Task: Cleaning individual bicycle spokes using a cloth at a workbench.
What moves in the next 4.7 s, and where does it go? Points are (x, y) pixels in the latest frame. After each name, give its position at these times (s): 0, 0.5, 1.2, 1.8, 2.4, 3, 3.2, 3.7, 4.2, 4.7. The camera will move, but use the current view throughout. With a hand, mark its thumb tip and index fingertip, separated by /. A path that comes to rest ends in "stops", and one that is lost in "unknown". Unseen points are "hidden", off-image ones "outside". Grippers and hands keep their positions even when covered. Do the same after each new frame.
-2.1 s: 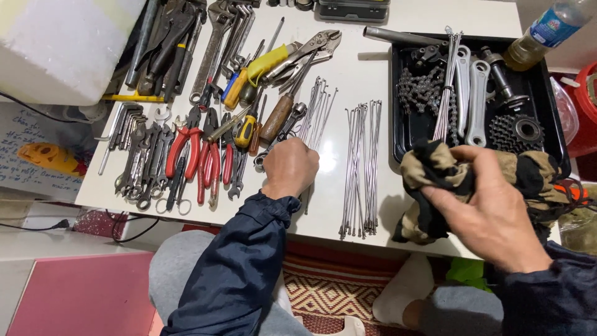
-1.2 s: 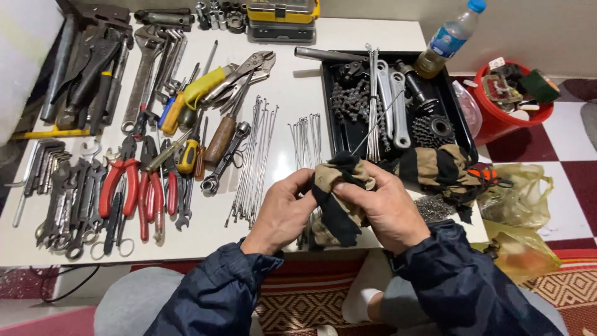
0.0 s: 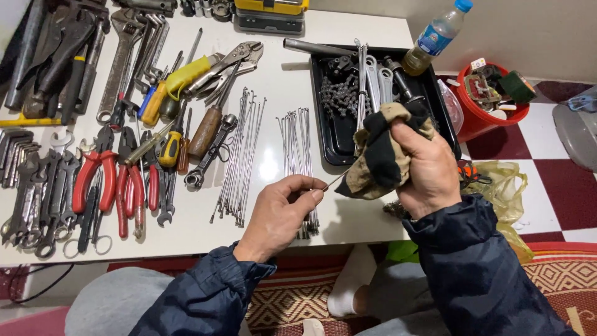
tan and black cloth: (384, 151) (348, 177) (358, 169) (391, 145) (348, 179) (326, 192) (347, 181) (366, 171) (412, 136) (339, 193)
thin metal bicycle spoke: (366, 159) (358, 158) (362, 152) (356, 156) (365, 149) (354, 151) (375, 139) (376, 149) (369, 162) (332, 159)
left hand: (318, 193)/(322, 189) (312, 188)/(316, 184) (312, 190)/(316, 186) (307, 187)/(310, 184) (313, 188)/(316, 184) (309, 193)/(314, 187) (310, 199)/(319, 193) (315, 201)/(326, 201) (315, 207)/(326, 206) (300, 168)/(299, 158)
right hand: (395, 125)/(398, 114) (352, 160)/(355, 152) (360, 149)/(359, 139) (406, 119)/(402, 110) (354, 163)/(355, 147) (322, 180)/(327, 165) (347, 162)/(350, 150) (366, 148)/(368, 135) (422, 110)/(427, 100) (339, 194)/(339, 184)

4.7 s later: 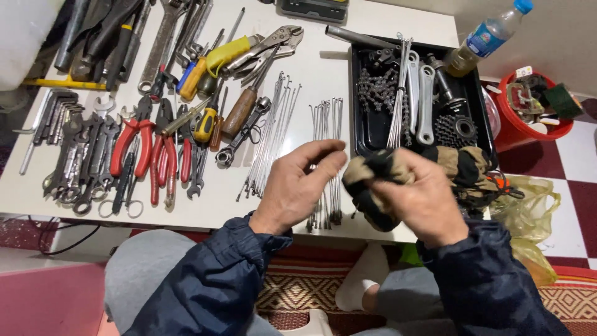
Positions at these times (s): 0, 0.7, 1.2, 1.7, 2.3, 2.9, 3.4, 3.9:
tan and black cloth: (375, 185) (344, 197) (350, 199) (348, 188) (348, 200) (348, 212) (424, 202) (413, 209)
thin metal bicycle spoke: (378, 148) (323, 136) (319, 134) (323, 132) (322, 135) (314, 139) (310, 126) (311, 150)
left hand: (344, 154)/(340, 144) (347, 153)/(348, 144) (338, 152)/(350, 136) (344, 157)/(341, 147) (332, 138)/(331, 128) (312, 118)/(311, 102) (314, 135)/(308, 119) (312, 138)/(307, 127)
right hand: (374, 186)/(376, 176) (350, 194)/(355, 203) (354, 189)/(358, 202) (350, 179)/(352, 192) (355, 200)/(361, 209) (352, 214)/(356, 214) (423, 218)/(421, 195) (417, 225)/(412, 199)

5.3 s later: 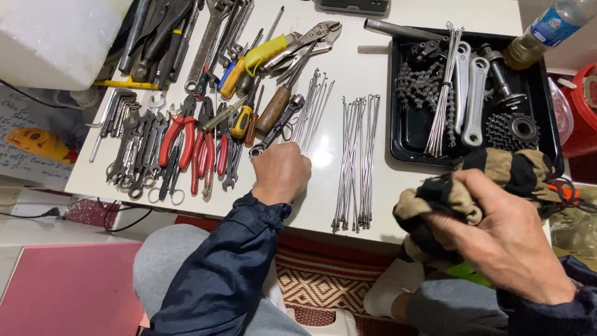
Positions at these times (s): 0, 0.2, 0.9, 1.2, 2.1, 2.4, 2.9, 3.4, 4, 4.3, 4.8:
tan and black cloth: (435, 213) (454, 202) (452, 169) (420, 177) (442, 159) (449, 152) (449, 157) (516, 127) (429, 169) (509, 134) (433, 175)
thin metal bicycle spoke: hidden hidden (389, 112) (445, 127) (454, 139) (459, 132) (460, 141) (460, 150) (460, 134) (455, 150) (419, 134)
left hand: (296, 160)/(292, 166) (298, 158)/(294, 160) (362, 168)/(366, 169) (394, 176)/(402, 175) (397, 181)/(400, 184) (401, 174)/(402, 175) (404, 178)/(404, 178) (402, 188)/(403, 186) (393, 175)/(394, 172) (395, 182)/(395, 181) (381, 169)/(385, 168)
right hand: (434, 222)/(445, 199) (454, 198)/(444, 181) (485, 148)/(452, 135) (411, 166)/(420, 150) (433, 149)/(447, 129) (449, 138)/(462, 116) (452, 146)/(461, 127) (537, 105)/(550, 85) (432, 162)/(441, 144) (525, 111)/(535, 96) (416, 167)/(431, 147)

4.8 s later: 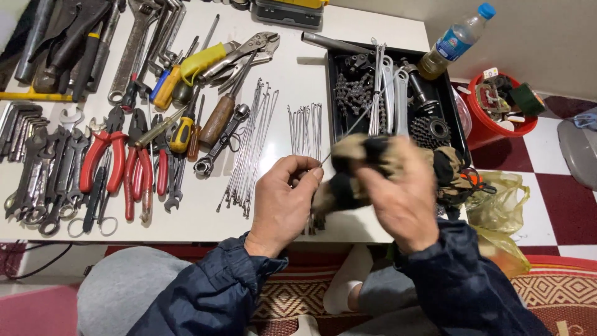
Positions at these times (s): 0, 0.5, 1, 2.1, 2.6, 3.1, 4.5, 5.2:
tan and black cloth: (359, 173) (367, 149) (354, 154) (366, 165) (352, 180) (339, 176) (370, 181) (364, 187)
thin metal bicycle spoke: (345, 135) (365, 142) (367, 138) (364, 154) (315, 133) (292, 127) (282, 131) (288, 164)
left hand: (315, 171)/(318, 170) (319, 184)/(324, 179) (319, 182)/(330, 176) (338, 184)/(336, 187) (331, 143)/(330, 138) (301, 132)/(300, 125) (289, 142)/(285, 129) (291, 149)/(287, 147)
right hand: (344, 166)/(355, 146) (364, 131)/(364, 128) (328, 160)/(330, 151) (356, 151)/(362, 138) (345, 196)/(337, 174) (337, 186)/(330, 171) (358, 183)/(360, 162) (357, 194)/(357, 171)

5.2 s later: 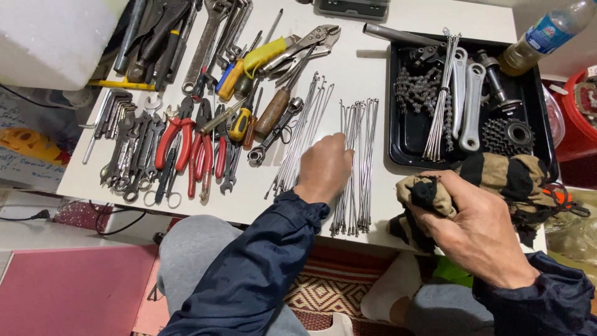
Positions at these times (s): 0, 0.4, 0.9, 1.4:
tan and black cloth: (424, 201) (426, 200) (393, 210) (458, 152)
left hand: (345, 151)/(341, 149) (304, 152)/(298, 153) (296, 144)/(293, 149) (360, 157)/(361, 161)
right hand: (415, 208)/(417, 183) (420, 209)/(417, 181) (405, 240)/(393, 188) (463, 160)/(453, 119)

